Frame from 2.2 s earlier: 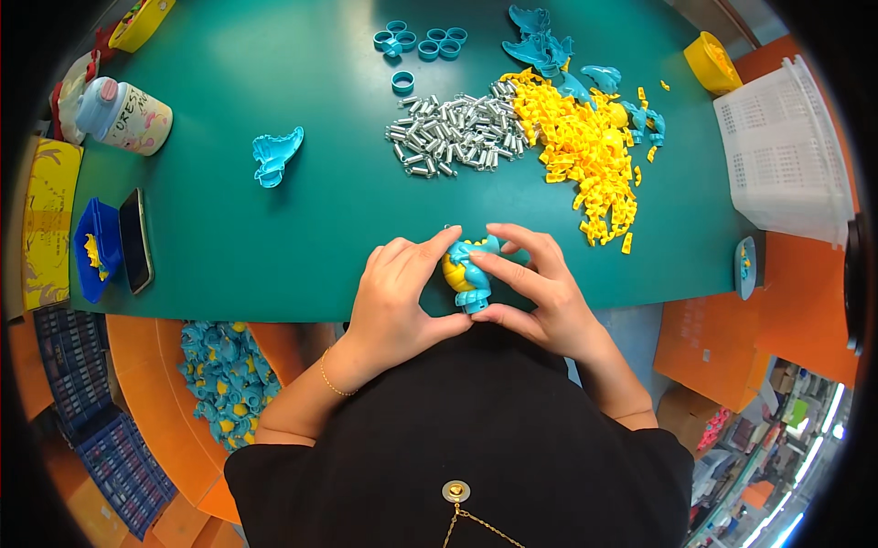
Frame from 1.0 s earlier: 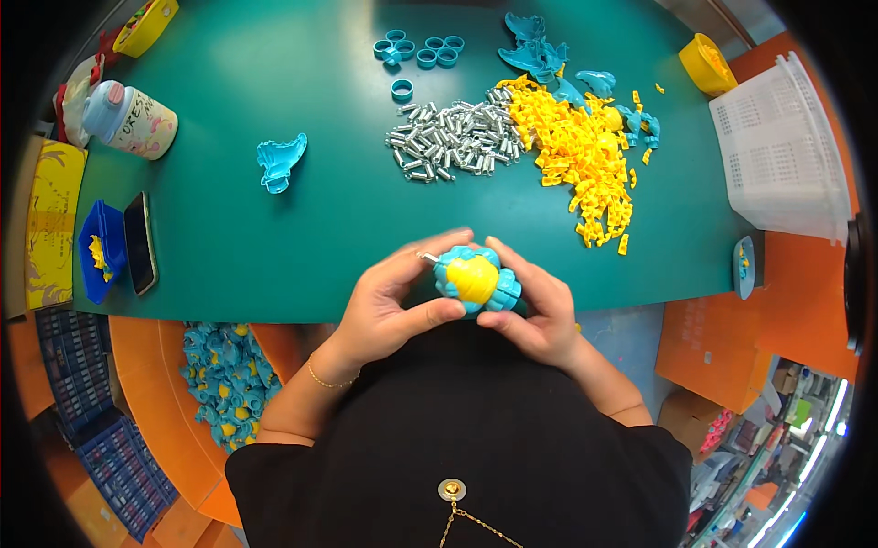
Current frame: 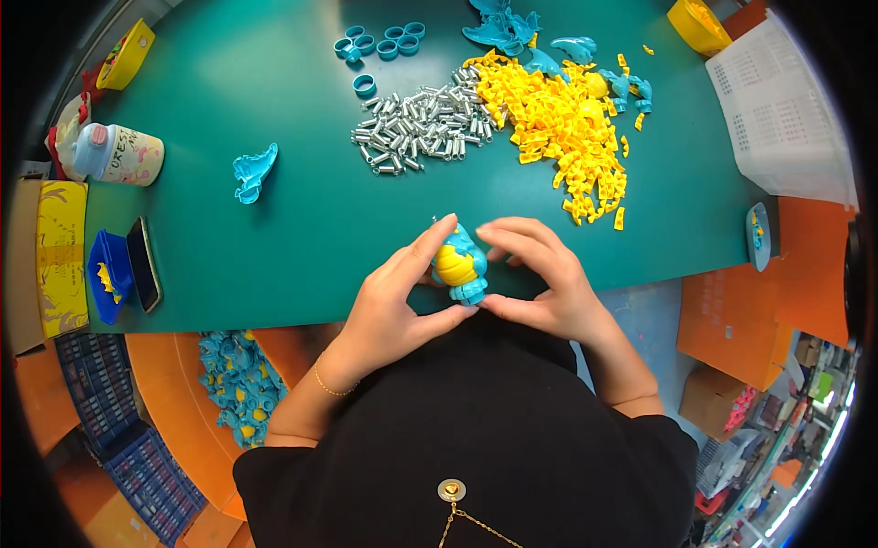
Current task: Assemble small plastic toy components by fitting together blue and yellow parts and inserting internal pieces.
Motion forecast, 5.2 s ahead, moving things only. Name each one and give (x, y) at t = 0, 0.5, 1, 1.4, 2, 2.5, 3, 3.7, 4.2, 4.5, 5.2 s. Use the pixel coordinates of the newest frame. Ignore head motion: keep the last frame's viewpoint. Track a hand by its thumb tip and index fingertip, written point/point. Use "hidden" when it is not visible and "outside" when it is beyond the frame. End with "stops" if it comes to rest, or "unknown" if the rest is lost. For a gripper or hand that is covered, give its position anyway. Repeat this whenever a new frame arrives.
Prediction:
blue and yellow toy dinosaur: (460, 266) (457, 272) (452, 259) (459, 274) (464, 299) (462, 272) (468, 275) (339, 262) (337, 269) (359, 290) (254, 382)
blue plastic ring: (365, 86) (365, 86) (365, 86) (365, 86) (365, 86) (365, 86) (365, 86) (373, 87) (391, 253) (405, 275) hidden
left hand: (467, 305)/(452, 214) (450, 306)/(458, 218) (452, 296)/(440, 197) (453, 316)/(421, 211) (460, 342)/(455, 265) (464, 305)/(466, 244) (457, 306)/(451, 254) (324, 277)/(345, 224) (362, 279)/(337, 231) (398, 298)/(355, 257) (272, 389)/(243, 366)
right hand: (488, 299)/(478, 237) (477, 308)/(460, 238) (473, 298)/(452, 219) (493, 294)/(480, 237) (481, 333)/(476, 266) (480, 292)/(468, 251) (493, 303)/(485, 227) (385, 88)/(372, 65) (402, 279)/(374, 239) (416, 297)/(397, 261) (493, 150)/(491, 140)

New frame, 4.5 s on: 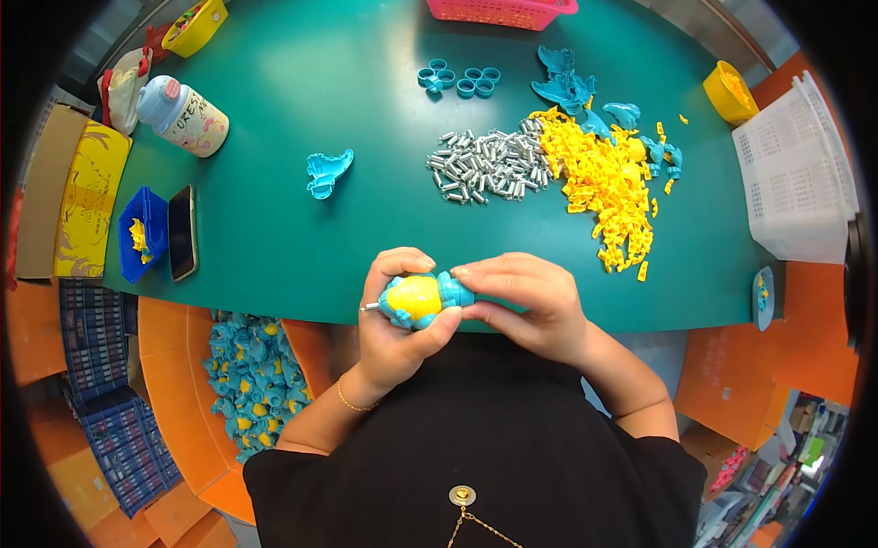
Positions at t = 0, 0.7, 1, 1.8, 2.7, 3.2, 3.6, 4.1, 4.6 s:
blue and yellow toy dinosaur: (418, 299) (269, 375) hidden hidden hidden hidden hidden hidden hidden
blue dinosaur shell half: (327, 173) (327, 173) (327, 173) (502, 295) (497, 294) (497, 302) stops
small metal pin: hidden hidden (528, 182) (499, 269) (498, 264) (492, 262) (490, 262) hidden hidden
yellow spike strip: hidden hidden hidden hidden hidden hidden hidden (519, 266) (503, 277)
left hand: (451, 312)/(420, 268) (287, 385)/(260, 358) (280, 354)/(260, 343) (486, 340)/(498, 326) (487, 340)/(500, 327) (498, 343)/(500, 269) (502, 343)/(503, 270) stops
right hand: (467, 313)/(461, 277) (544, 195)/(543, 186) (531, 190)/(533, 183) (515, 274)/(509, 265) (506, 289)/(498, 279) (522, 276)/(522, 266) (578, 214)/(578, 209) (533, 279)/(534, 269) (519, 294)/(515, 280)

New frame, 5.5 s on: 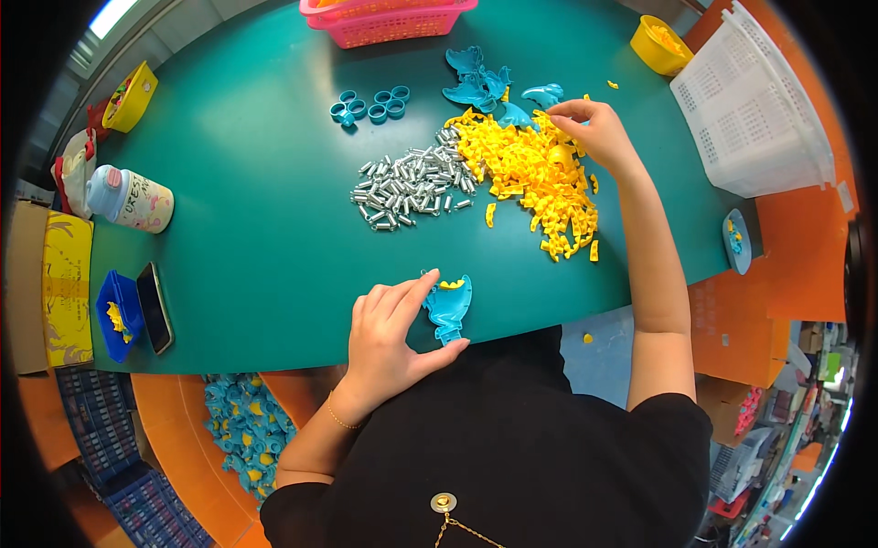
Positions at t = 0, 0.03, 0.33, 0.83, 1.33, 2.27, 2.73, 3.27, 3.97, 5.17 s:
yellow belly piece: hidden hidden hidden (566, 128) (563, 132) (447, 305) (447, 305) (441, 308) (430, 307) (432, 305)
blue dinosaur shell half: (578, 129) (578, 129) (578, 129) (578, 129) (578, 129) (578, 129) (578, 129) (578, 129) (581, 121) (446, 306)
left hand: (458, 343)/(436, 273) (458, 342)/(435, 273) (457, 342)/(433, 273) (457, 342)/(434, 274) (457, 342)/(434, 273) (460, 337)/(437, 276) (462, 336)/(439, 277) (455, 336)/(439, 278) (449, 345)/(430, 275) (437, 339)/(425, 270)
right hand: (553, 118)/(553, 115) (552, 118)/(552, 116) (557, 116)/(556, 113) (561, 134)/(568, 113) (572, 147)/(561, 117) (458, 318)/(451, 304) (457, 318)/(450, 308) (449, 323)/(451, 301) (584, 137)/(585, 108) (466, 348)/(449, 286)

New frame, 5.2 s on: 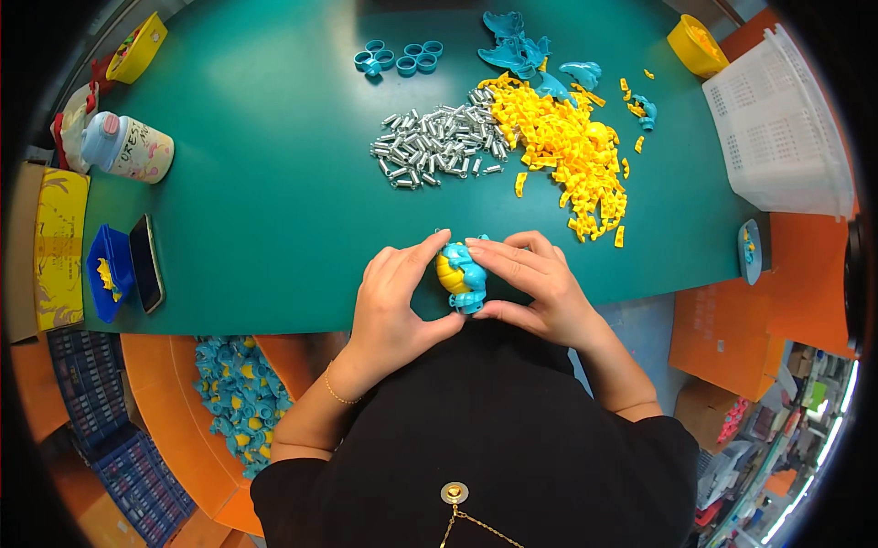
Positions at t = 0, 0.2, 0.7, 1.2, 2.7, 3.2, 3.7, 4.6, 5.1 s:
blue dinosaur shell half: (461, 277) (457, 275) (454, 273) (451, 276) (421, 270) (412, 279) (365, 256) (382, 301) (235, 389)
small metal pin: (439, 232) (436, 230) (445, 258) (454, 283) (374, 259) (365, 269) (318, 262) (332, 306) hidden
yellow belly piece: (449, 273) (446, 272) (444, 270) (474, 270) (416, 259) (406, 276) (357, 253) (381, 298) hidden
blue dinosaur shell half: (471, 275) (465, 273) (480, 265) (471, 262) (428, 254) (416, 264) (361, 241) (397, 285) hidden
blue plastic ring: (406, 66) (406, 66) (406, 66) (406, 66) (406, 66) (406, 66) (433, 220) (430, 296) hidden
left hand: (450, 309)/(446, 234) (450, 309)/(447, 233) (459, 313)/(433, 238) (448, 301)/(436, 246) (413, 289)/(419, 230) (430, 300)/(427, 253) (390, 269)/(380, 226) (421, 319)/(399, 271) (251, 396)/(236, 384)
right hand: (481, 322)/(470, 253) (479, 319)/(465, 252) (452, 311)/(469, 247) (485, 304)/(484, 234) (497, 179)/(495, 169) (450, 78)/(447, 69) (449, 238)/(437, 209) (439, 318)/(432, 291) (569, 179)/(563, 165)

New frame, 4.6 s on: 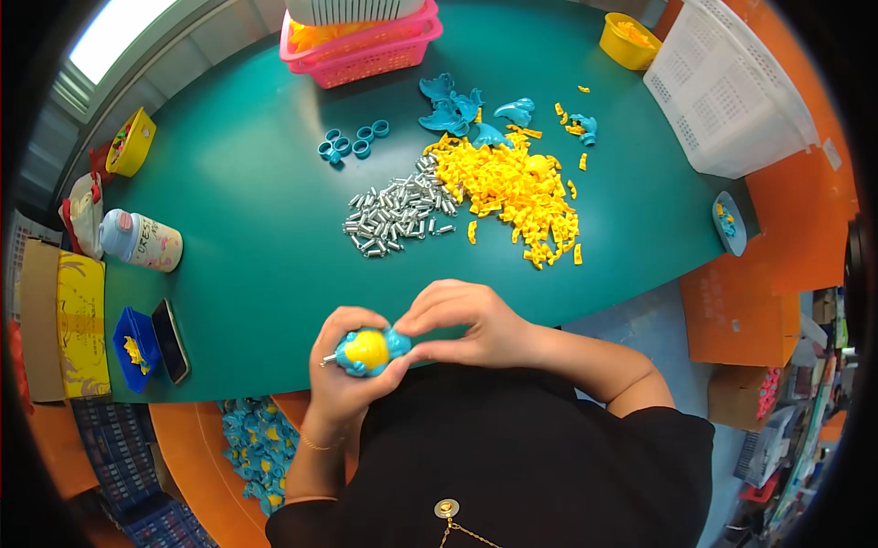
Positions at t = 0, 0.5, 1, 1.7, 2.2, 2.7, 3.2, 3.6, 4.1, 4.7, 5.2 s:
blue dinosaur shell half: (368, 351) (262, 450) hidden hidden hidden hidden hidden hidden hidden hidden hidden
bunch of blue shell halves: (450, 105) (450, 105) (450, 105) (453, 114) (458, 81) (522, 77) (529, 79) stops
blue dinosaur shell half: (586, 127) (586, 127) (586, 127) (553, 160) (552, 164) (585, 125) (583, 122) stops
blue dinosaur shell half: (516, 111) (516, 111) (516, 111) (516, 111) (516, 111) (516, 111) (516, 111) (509, 112) (559, 107) stops
blue dinosaur shell half: (490, 136) (490, 136) (490, 136) (490, 136) (490, 136) (490, 136) (492, 144) (489, 127) (518, 100) (527, 101) (527, 101)
yellow belly piece: (538, 166) (538, 166) (538, 166) (538, 166) (538, 166) (538, 166) (538, 166) (538, 166) (538, 166) (621, 145) (622, 197)
pile of small yellow pieces: (509, 189) (509, 189) (509, 189) (509, 189) (509, 189) (509, 189) (509, 189) (509, 189) (509, 189) (528, 190) (488, 181)
left hand: (404, 362)/(378, 324) (277, 454)/(262, 446) (266, 265)/(262, 228) (453, 127)/(455, 97) (457, 80)/(453, 69) (537, 88)/(535, 75) (481, 165)/(492, 138) (474, 145)/(480, 129) (512, 85)/(505, 78) (518, 172)/(512, 131) (545, 242)/(551, 231)
right hand: (417, 358)/(405, 336) (511, 217)/(507, 205) (598, 91)/(592, 90) (560, 151)/(560, 124) (555, 186)/(555, 158) (577, 139)/(586, 123) (519, 133)/(530, 106) (504, 132)/(514, 114) (552, 159)/(542, 140) (614, 176)/(616, 150) (617, 217)/(624, 197)

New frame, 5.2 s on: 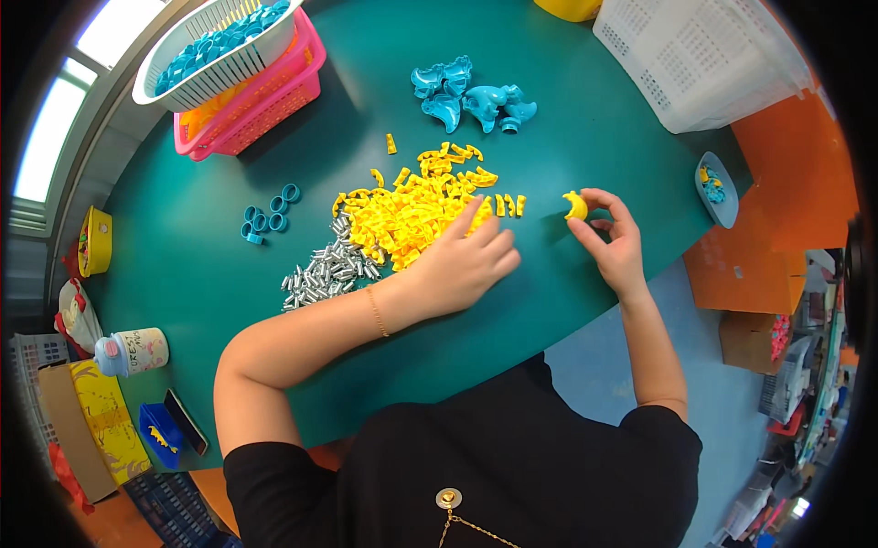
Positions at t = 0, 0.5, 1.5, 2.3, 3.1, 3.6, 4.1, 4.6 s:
yellow belly piece: (575, 205) (546, 229) (480, 280) stops
small yellow plastic piece: hidden hidden (576, 163) (712, 180) hidden hidden hidden hidden
left hand: (493, 271)/(497, 257) (456, 318)/(479, 298) (488, 177)/(466, 134) (416, 213)/(423, 176) (438, 352)/(450, 334) (395, 320)/(387, 305) (313, 295)/(291, 294) (366, 536)/(337, 541)
right hand: (576, 222)/(582, 194) (473, 233)/(478, 224) (578, 178)/(579, 174) (715, 180)/(718, 182) (502, 211)/(492, 191) (494, 171)/(497, 158) (489, 200)/(485, 183) (503, 230)/(496, 205)

